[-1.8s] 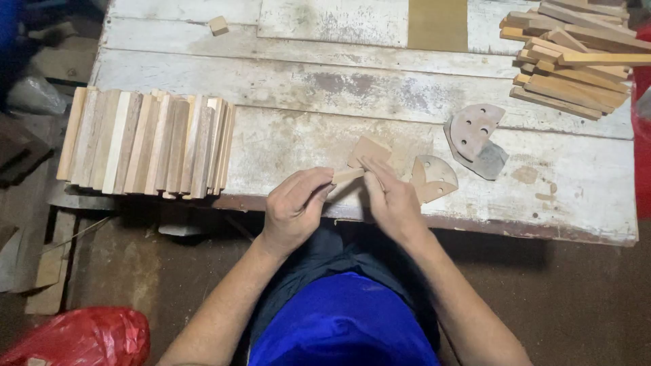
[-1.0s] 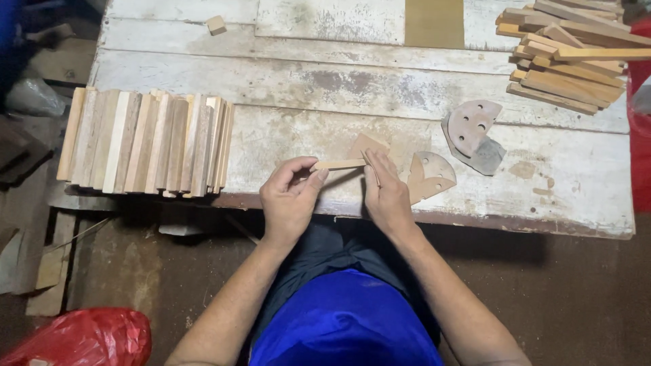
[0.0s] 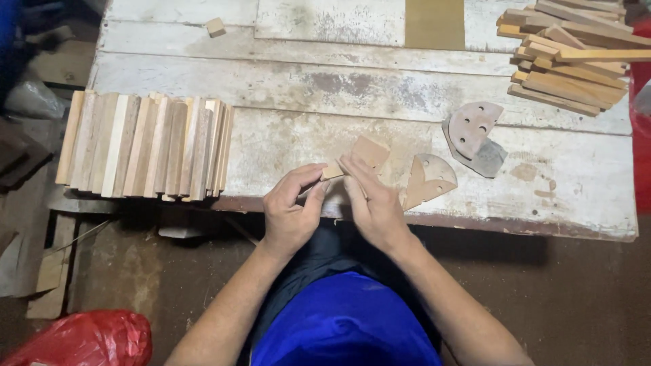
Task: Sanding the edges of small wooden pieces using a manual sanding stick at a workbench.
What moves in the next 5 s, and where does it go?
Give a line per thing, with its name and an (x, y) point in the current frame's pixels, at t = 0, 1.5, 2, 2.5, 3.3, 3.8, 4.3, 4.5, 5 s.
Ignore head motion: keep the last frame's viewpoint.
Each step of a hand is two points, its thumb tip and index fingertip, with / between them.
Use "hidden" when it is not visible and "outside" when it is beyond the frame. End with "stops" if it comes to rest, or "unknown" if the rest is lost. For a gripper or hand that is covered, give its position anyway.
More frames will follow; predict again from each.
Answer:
pale wooden stick: (334, 174) (307, 164) (315, 162) (209, 167) (169, 143) hidden hidden hidden hidden
yellow-orange wooden stick: (605, 56) (605, 56) (605, 56) (605, 56) (605, 56) (605, 56) (632, 43) (640, 39) (531, 84)
square brown sanding pad: (353, 175) (362, 183) (348, 168) (248, 182) (249, 167) (473, 137) (566, 75) (563, 72) (482, 142)
left hand: (327, 180)/(322, 172) (236, 132)/(281, 137) (314, 165)/(309, 157) (207, 198)/(197, 198) (173, 170)/(151, 169) (406, 169)/(404, 155) (498, 142)/(500, 122) (488, 139)/(488, 121) (469, 129)/(454, 105)
right hand: (346, 181)/(339, 160) (358, 200)/(355, 173) (362, 165)/(357, 192) (248, 165)/(261, 183) (244, 156)/(255, 170) (490, 124)/(491, 122) (575, 55)/(606, 32) (565, 60)/(581, 36) (482, 129)/(486, 96)

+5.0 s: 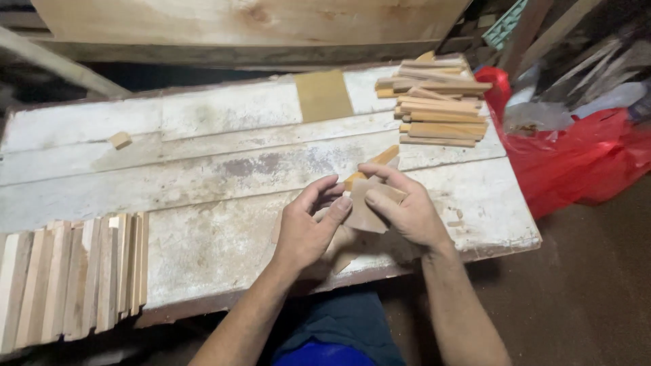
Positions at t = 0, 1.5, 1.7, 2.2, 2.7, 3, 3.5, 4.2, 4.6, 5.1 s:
yellow-orange wooden stick: (370, 167) (227, 287) (228, 286) (225, 283) (237, 280) (238, 279) (232, 269) (223, 283) (215, 283) (235, 272)
square brown sanding pad: (368, 206) (267, 266) (272, 262) (284, 256) (249, 287) (250, 285) (286, 244) (266, 263) (285, 247) (255, 273)
left hand: (351, 200)/(339, 178) (242, 282)/(241, 269) (236, 285)/(238, 274) (234, 279)/(233, 264) (236, 283)/(232, 271) (238, 286)/(235, 275) (229, 270)/(222, 264) (233, 281)/(228, 268) (229, 272)/(220, 264) (238, 274)/(225, 261)
right hand: (364, 197)/(361, 167) (260, 272)/(249, 253) (265, 265)/(256, 249) (279, 259)/(271, 241) (242, 295)/(230, 270) (243, 293)/(233, 268) (284, 248)/(277, 229) (263, 266)/(252, 247) (282, 251)/(276, 233) (252, 280)/(241, 256)

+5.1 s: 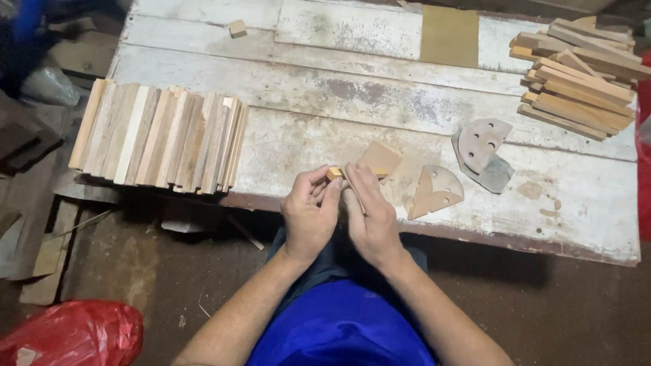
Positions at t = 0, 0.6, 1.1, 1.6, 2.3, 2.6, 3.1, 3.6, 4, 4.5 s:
yellow-orange wooden stick: (356, 173) (353, 179) (351, 169) (350, 173) (347, 174) (347, 169) (351, 176) (357, 172) (356, 203) (335, 202)
square brown sanding pad: (353, 187) (378, 183) (383, 174) (375, 178) (376, 175) (379, 175) (370, 183) (384, 179) (382, 178) (389, 185)
left hand: (337, 183)/(327, 167) (339, 188)/(334, 175) (334, 177)/(325, 161) (339, 181)/(334, 168) (333, 183)/(333, 170) (331, 176)/(322, 163) (345, 185)/(339, 170) (340, 180)/(333, 165) (359, 179)/(365, 163) (371, 190)/(371, 183)
right hand: (347, 193)/(346, 167) (374, 184)/(373, 165) (379, 176)/(379, 155) (370, 182)/(369, 160) (372, 178)/(368, 157) (375, 178)/(376, 157) (364, 188)/(361, 166) (379, 177)/(377, 161) (376, 182)/(374, 153) (384, 191)/(375, 165)

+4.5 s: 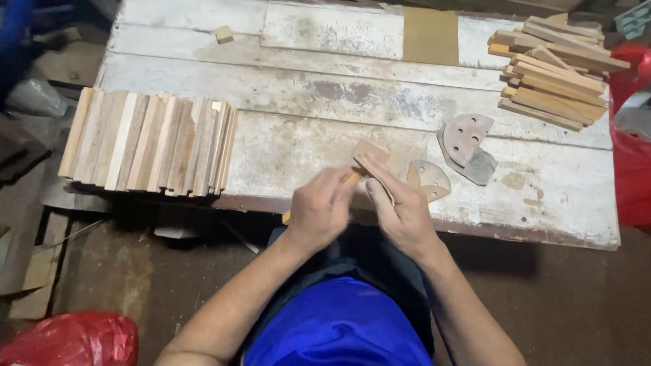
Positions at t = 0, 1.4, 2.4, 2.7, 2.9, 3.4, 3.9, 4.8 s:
yellow-orange wooden stick: (323, 195) (335, 182) (350, 210) (345, 189) (334, 167) (333, 160) (347, 195) (351, 197)
square brown sanding pad: (374, 177) (367, 193) (371, 183) (356, 202) (349, 223) (361, 214) (359, 203) (359, 201)
left hand: (357, 183)/(357, 176) (325, 138)/(343, 141) (356, 158)/(363, 179) (345, 141)/(359, 143) (320, 122)/(338, 119) (317, 120)/(331, 121) (353, 144)/(361, 161) (349, 147)/(358, 156)
right hand: (370, 183)/(361, 158) (368, 209)/(375, 177) (365, 188)/(368, 159) (352, 210)/(350, 180) (349, 230)/(344, 201) (358, 226)/(354, 196) (356, 212)/(351, 185) (355, 206)/(349, 180)

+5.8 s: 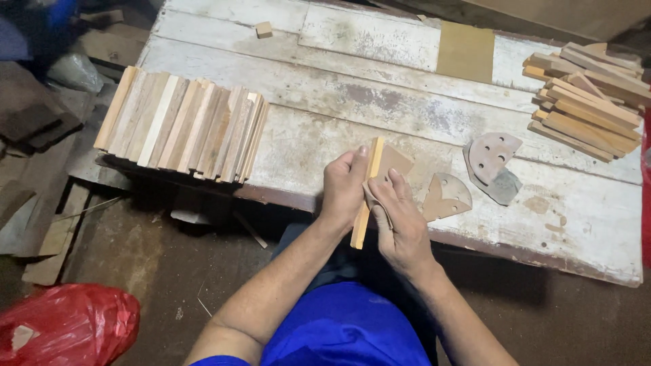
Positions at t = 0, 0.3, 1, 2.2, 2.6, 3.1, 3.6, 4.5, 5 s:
yellow-orange wooden stick: (367, 193) (369, 195) (370, 210) (352, 161) (352, 165) (387, 190) (322, 162) (348, 152) (391, 181)
square brown sanding pad: (377, 203) (384, 185) (404, 169) (367, 230) (364, 225) (420, 182) (428, 187) (411, 181) (408, 181)
left hand: (366, 148)/(373, 166) (363, 148)/(373, 162) (386, 167)/(397, 182) (345, 121)/(355, 133) (344, 128)/(357, 128) (410, 193)/(401, 194) (288, 105)/(310, 116) (329, 127)/(359, 121) (383, 202)/(390, 167)
right hand: (375, 206)/(372, 183) (385, 186)/(381, 164) (399, 170)/(402, 143) (360, 234)/(356, 208) (358, 230)/(355, 205) (414, 189)/(409, 162) (427, 191)/(424, 167) (420, 180)/(397, 180) (401, 166)/(400, 174)

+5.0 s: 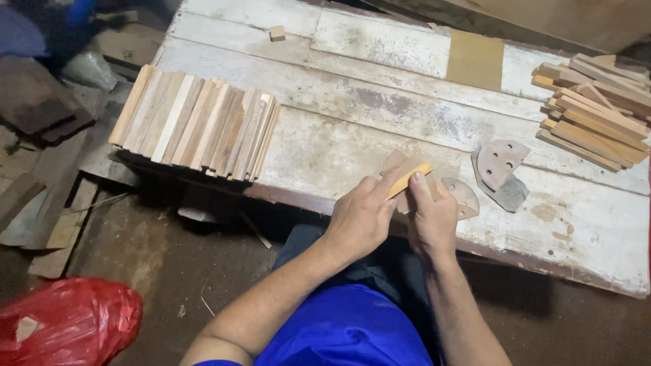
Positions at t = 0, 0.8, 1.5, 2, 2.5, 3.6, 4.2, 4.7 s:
yellow-orange wooden stick: (399, 185) (263, 141) (255, 129) (245, 136) stops
square brown sanding pad: (417, 185) (285, 176) (284, 164) (309, 169) (371, 179) (578, 177) (574, 181) (553, 186)
tan-orange wooden stick: hidden hidden hidden hidden hidden (617, 135) (606, 135) (558, 105)
left hand: (392, 206)/(400, 171) (244, 174)/(232, 159) (237, 156)/(230, 154) (218, 161)/(198, 151) (358, 174)/(339, 153) (563, 129)/(556, 125) (561, 132)/(560, 121) (501, 100)/(496, 92)
right hand: (411, 170)/(409, 179) (291, 156)/(290, 176) (288, 148)/(282, 150) (312, 156)/(307, 163) (384, 167)/(375, 165) (594, 172)/(592, 170) (596, 176)/(591, 174) (574, 184)/(569, 182)

